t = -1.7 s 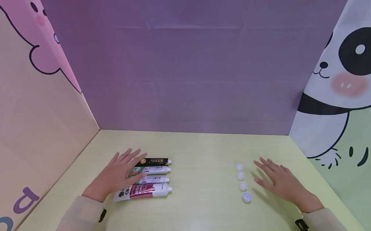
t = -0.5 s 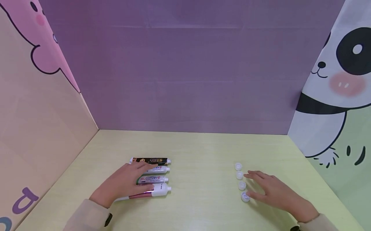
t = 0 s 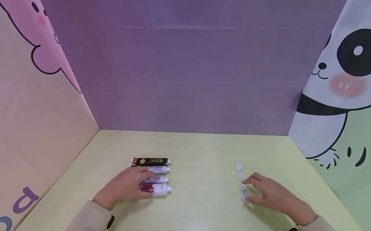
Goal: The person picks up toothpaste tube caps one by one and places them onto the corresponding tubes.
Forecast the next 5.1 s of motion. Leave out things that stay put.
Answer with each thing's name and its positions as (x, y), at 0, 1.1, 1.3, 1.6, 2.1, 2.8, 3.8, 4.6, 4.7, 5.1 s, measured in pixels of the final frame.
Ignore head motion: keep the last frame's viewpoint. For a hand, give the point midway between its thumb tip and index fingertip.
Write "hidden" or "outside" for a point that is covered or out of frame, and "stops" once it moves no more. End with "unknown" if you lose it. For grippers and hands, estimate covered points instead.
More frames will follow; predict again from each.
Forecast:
pink and white toothpaste tube: (144, 189) (145, 191) (145, 191) (145, 191) (144, 190) (152, 184) (169, 181) (181, 181) (181, 181) (183, 182)
large white toothpaste cap: (245, 198) (246, 197) (246, 197) (246, 197) (245, 193) (238, 188) (223, 187) (216, 183) (215, 183) (213, 183)
left hand: (152, 184) (148, 190) (147, 190) (147, 191) (148, 190) (156, 184) (172, 181) (184, 180) (184, 181) (187, 182)
right hand: (237, 189) (238, 196) (237, 196) (238, 196) (237, 193) (229, 187) (217, 186) (210, 183) stops

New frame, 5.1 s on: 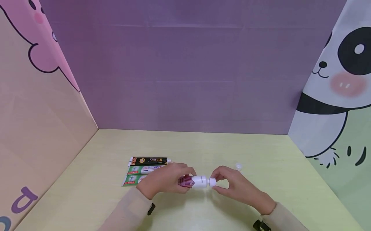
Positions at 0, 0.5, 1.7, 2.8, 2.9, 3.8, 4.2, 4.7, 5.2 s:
right hand: (207, 182) (207, 181) (210, 175) (208, 179) (207, 178) (208, 178) (206, 173) (206, 178) (208, 178)

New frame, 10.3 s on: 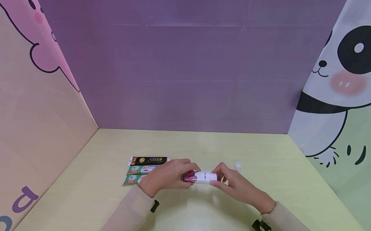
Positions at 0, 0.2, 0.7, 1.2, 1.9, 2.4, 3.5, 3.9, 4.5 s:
pink and white toothpaste tube: (185, 176) (185, 177) (186, 175) (190, 176) (195, 177) (196, 181) (197, 191) stops
large white toothpaste cap: (213, 178) (214, 177) (215, 176) (219, 176) (223, 176) (224, 181) (225, 192) (227, 192) (228, 192)
left hand: (191, 177) (191, 176) (192, 174) (183, 175) (177, 176) (179, 180) (181, 191) (184, 191) (185, 192)
right hand: (207, 178) (207, 178) (208, 176) (213, 175) (217, 176) (217, 182) (216, 193) (219, 193) (220, 193)

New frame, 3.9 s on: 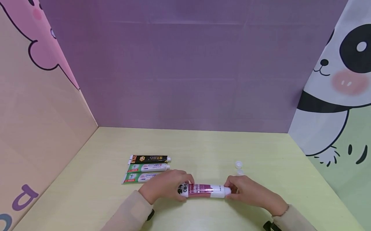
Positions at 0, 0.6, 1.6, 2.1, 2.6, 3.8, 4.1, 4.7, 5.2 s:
left hand: (184, 190) (185, 190) (174, 177) (159, 174) (152, 175) (149, 177) (149, 177) (149, 176) (150, 171)
right hand: (219, 192) (220, 192) (223, 186) (227, 183) (232, 181) (235, 183) (234, 184) (235, 182) (234, 181)

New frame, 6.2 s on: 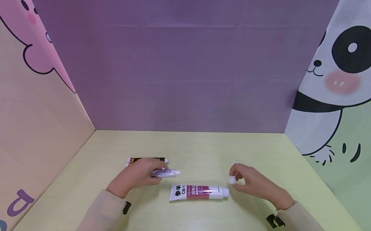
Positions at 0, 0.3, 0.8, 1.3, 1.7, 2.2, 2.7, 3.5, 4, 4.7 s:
green and white toothpaste tube: (155, 173) (161, 173) (170, 174) (178, 175) (182, 176) (185, 178) stops
small white toothpaste cap: (232, 180) (229, 179) (226, 178) (221, 178) (216, 178) (213, 179) stops
left hand: (159, 173) (164, 173) (172, 175) (180, 176) (185, 177) (188, 178) stops
right hand: (226, 180) (222, 179) (220, 178) (216, 177) (211, 178) (208, 179) (206, 178) (210, 177) (205, 174) (206, 178)

